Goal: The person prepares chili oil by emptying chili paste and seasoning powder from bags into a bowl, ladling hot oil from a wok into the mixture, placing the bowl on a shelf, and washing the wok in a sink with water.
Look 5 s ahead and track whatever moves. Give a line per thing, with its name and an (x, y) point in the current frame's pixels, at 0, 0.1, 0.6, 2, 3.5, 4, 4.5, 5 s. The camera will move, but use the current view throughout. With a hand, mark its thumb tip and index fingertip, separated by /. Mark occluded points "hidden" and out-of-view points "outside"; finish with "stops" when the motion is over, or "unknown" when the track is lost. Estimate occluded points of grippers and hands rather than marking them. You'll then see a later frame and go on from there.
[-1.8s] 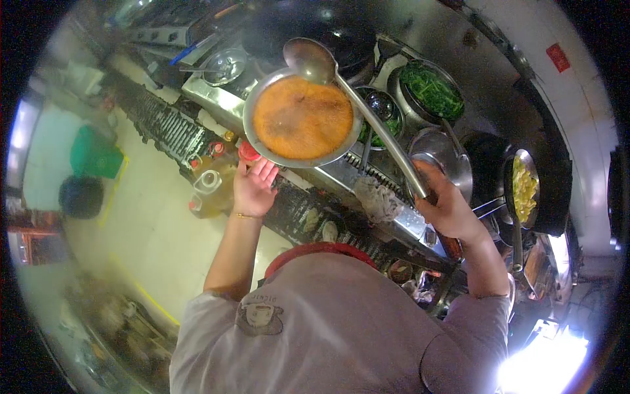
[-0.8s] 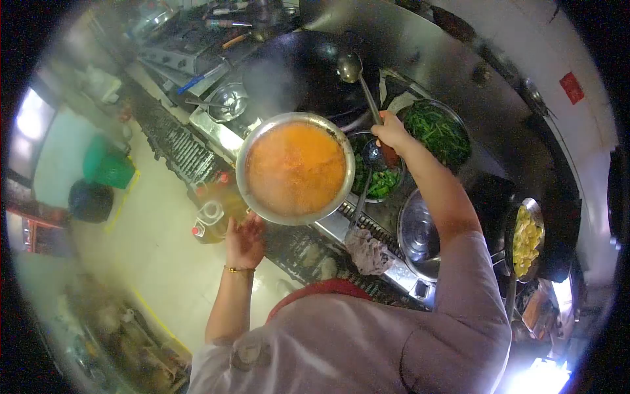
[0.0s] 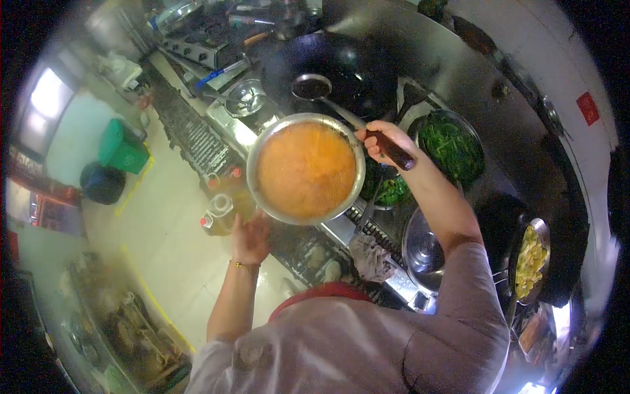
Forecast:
long steel ladle with wooden handle: (343, 113) (350, 112) (376, 159) (424, 286) (436, 277) stops
gray cloth rag: (370, 258) (370, 258) (370, 258) (370, 258) (334, 272) (319, 264) (317, 254) (312, 271)
left hand: (239, 212)/(265, 205) (238, 213)/(263, 207) (239, 213)/(264, 208) (245, 207)/(269, 207) (247, 202)/(262, 210) (245, 204)/(262, 205) (250, 217)/(261, 202) (237, 210)/(264, 207)
right hand: (369, 124)/(363, 133) (377, 129)/(371, 140) (413, 222)/(396, 202) (398, 354)/(408, 330) (338, 286)/(343, 278) (312, 279)/(319, 274) (308, 259)/(314, 259) (305, 280)/(310, 275)

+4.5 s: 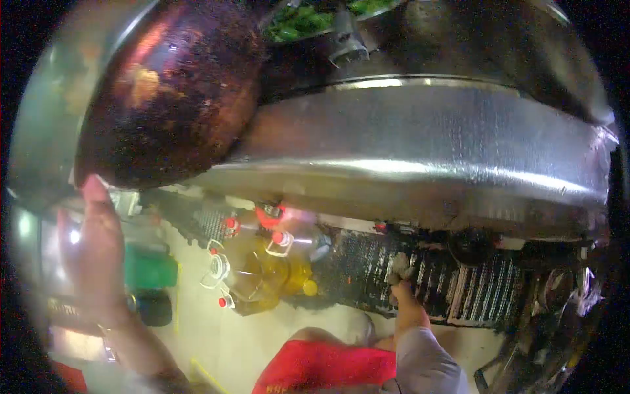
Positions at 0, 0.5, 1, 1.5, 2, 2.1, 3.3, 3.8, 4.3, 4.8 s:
gray cloth rag: (400, 268) (381, 309) hidden outside outside outside hidden hidden hidden hidden
gray cloth rag: hidden hidden outside (108, 176) (122, 103) (125, 105) hidden hidden hidden hidden
left hand: (66, 211)/(89, 177) (61, 211)/(79, 179) (98, 337)/(126, 361) (104, 160)/(115, 156) (119, 90)/(144, 91) (122, 92)/(146, 92) unknown
right hand: (389, 283)/(399, 278) (376, 331)/(384, 314) outside unknown

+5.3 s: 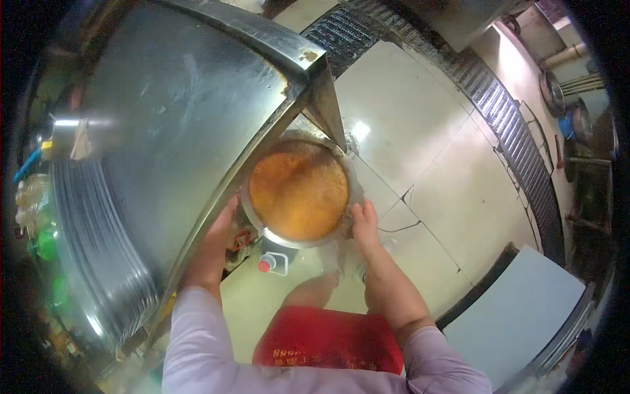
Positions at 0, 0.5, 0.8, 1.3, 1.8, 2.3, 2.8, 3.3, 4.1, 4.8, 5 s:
steel bowl of orange chili oil: (298, 190) (286, 174) stops
large black wok: (63, 264) (63, 264) (63, 264) (63, 264) (63, 264) (63, 264) (63, 264) (63, 264) (64, 265) (63, 273) (65, 285)
gray cloth rag: (352, 209) (333, 187) (332, 183) (381, 267) outside outside outside (108, 343) (44, 235) (42, 244) (40, 255)
gray cloth rag: hidden hidden hidden hidden outside outside outside (131, 379) (65, 302) (68, 315) (73, 325)
left hand: (235, 159)/(244, 158) (233, 144)/(240, 145) (227, 149)/(227, 152) (194, 186)/(209, 171) outside outside outside (130, 382)/(130, 375) (65, 305)/(65, 299) (67, 316)/(68, 312) (72, 328)/(72, 322)
right hand: (354, 206)/(354, 201) (338, 181)/(337, 177) (335, 176)/(334, 171) (385, 258)/(383, 257) outside/(325, 386) outside outside (102, 336)/(105, 339) (42, 238)/(44, 235) (41, 246)/(41, 242) (39, 256)/(39, 253)

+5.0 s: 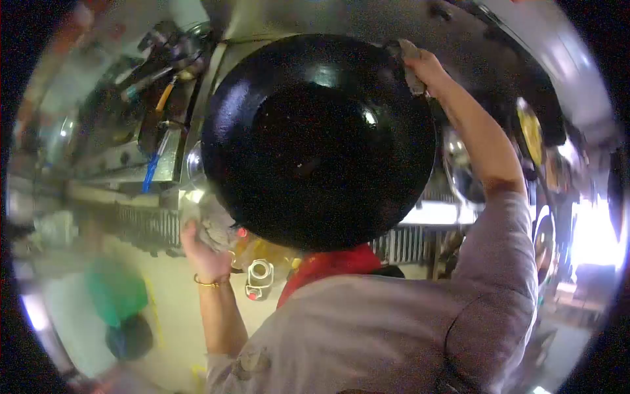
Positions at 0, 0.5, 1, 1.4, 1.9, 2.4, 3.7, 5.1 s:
large black wok: (318, 143) (394, 296) (427, 372) (435, 386) (465, 368) (485, 341) (497, 314) (501, 312)
gray cloth rag: (412, 67) (495, 303) outside outside outside (504, 357) (526, 310) (532, 304)
gray cloth rag: (210, 222) (283, 317) (409, 367) (439, 374) (472, 354) (484, 332) (484, 309) (481, 309)
left hand: (188, 222)/(199, 202) (274, 308)/(287, 298) (413, 367)/(418, 361) (444, 373)/(444, 370) (477, 351)/(475, 349) (489, 328)/(485, 329) (488, 304)/(486, 306) (484, 303)/(484, 305)
right hand: (403, 58)/(403, 57) (500, 296)/(502, 285) outside outside (478, 392)/(479, 391) (506, 355)/(506, 355) (528, 305)/(527, 306) (532, 301)/(532, 301)

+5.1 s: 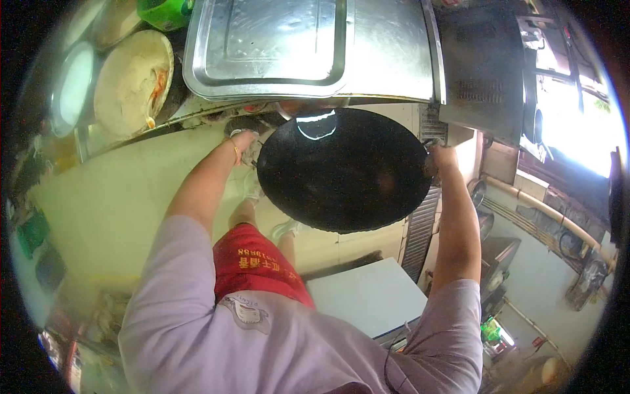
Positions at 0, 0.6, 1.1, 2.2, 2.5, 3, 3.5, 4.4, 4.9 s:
large black wok: (345, 169) (347, 166) (339, 182) (488, 264) (486, 282) (485, 310) (491, 316) (466, 314) (466, 314)
gray cloth rag: (432, 160) (438, 155) (414, 209) (472, 305) (461, 319) (462, 337) (467, 333) (465, 336) (487, 324)
gray cloth rag: (250, 151) (252, 149) (257, 167) (531, 233) (524, 257) (516, 297) (517, 311) (483, 316) (478, 306)
left hand: (256, 136)/(259, 141) (258, 135)/(260, 138) (265, 154)/(261, 155) (534, 235)/(530, 233) (525, 261)/(522, 259) (518, 299)/(514, 299) (518, 314)/(517, 312) (483, 317)/(485, 314) (479, 307)/(480, 304)
right hand: (431, 148)/(435, 151) (438, 138)/(441, 142) (420, 204)/(418, 203) (477, 306)/(475, 304) (464, 321)/(461, 320) (464, 339)/(463, 337) (470, 334)/(469, 333) (465, 336)/(465, 336) (484, 326)/(485, 325)

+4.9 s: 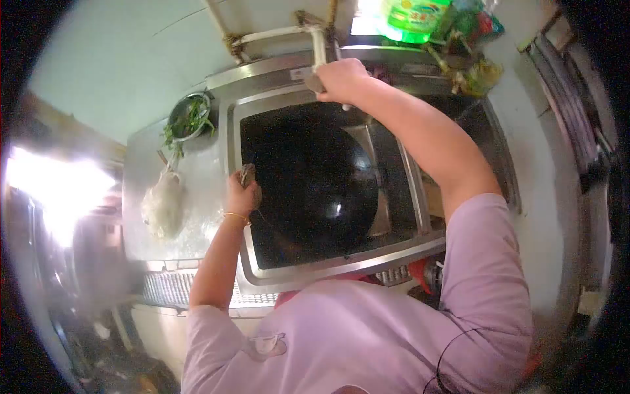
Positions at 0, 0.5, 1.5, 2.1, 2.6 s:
gray cloth rag: (316, 81) (308, 93) (320, 221) (118, 263) (133, 235)
gray cloth rag: (249, 184) (232, 221) (169, 305) (113, 262) (125, 226)
white faucet handle: (345, 94) (340, 104) (327, 85) stops
left hand: (252, 181)/(243, 175) (237, 228)/(227, 216) (166, 305)/(166, 299) (116, 269)/(118, 257) (133, 243)/(127, 226)
right hand: (325, 99)/(330, 83) (309, 110)/(320, 89) (321, 215)/(326, 195) (135, 273)/(138, 267) (254, 377)/(259, 380)

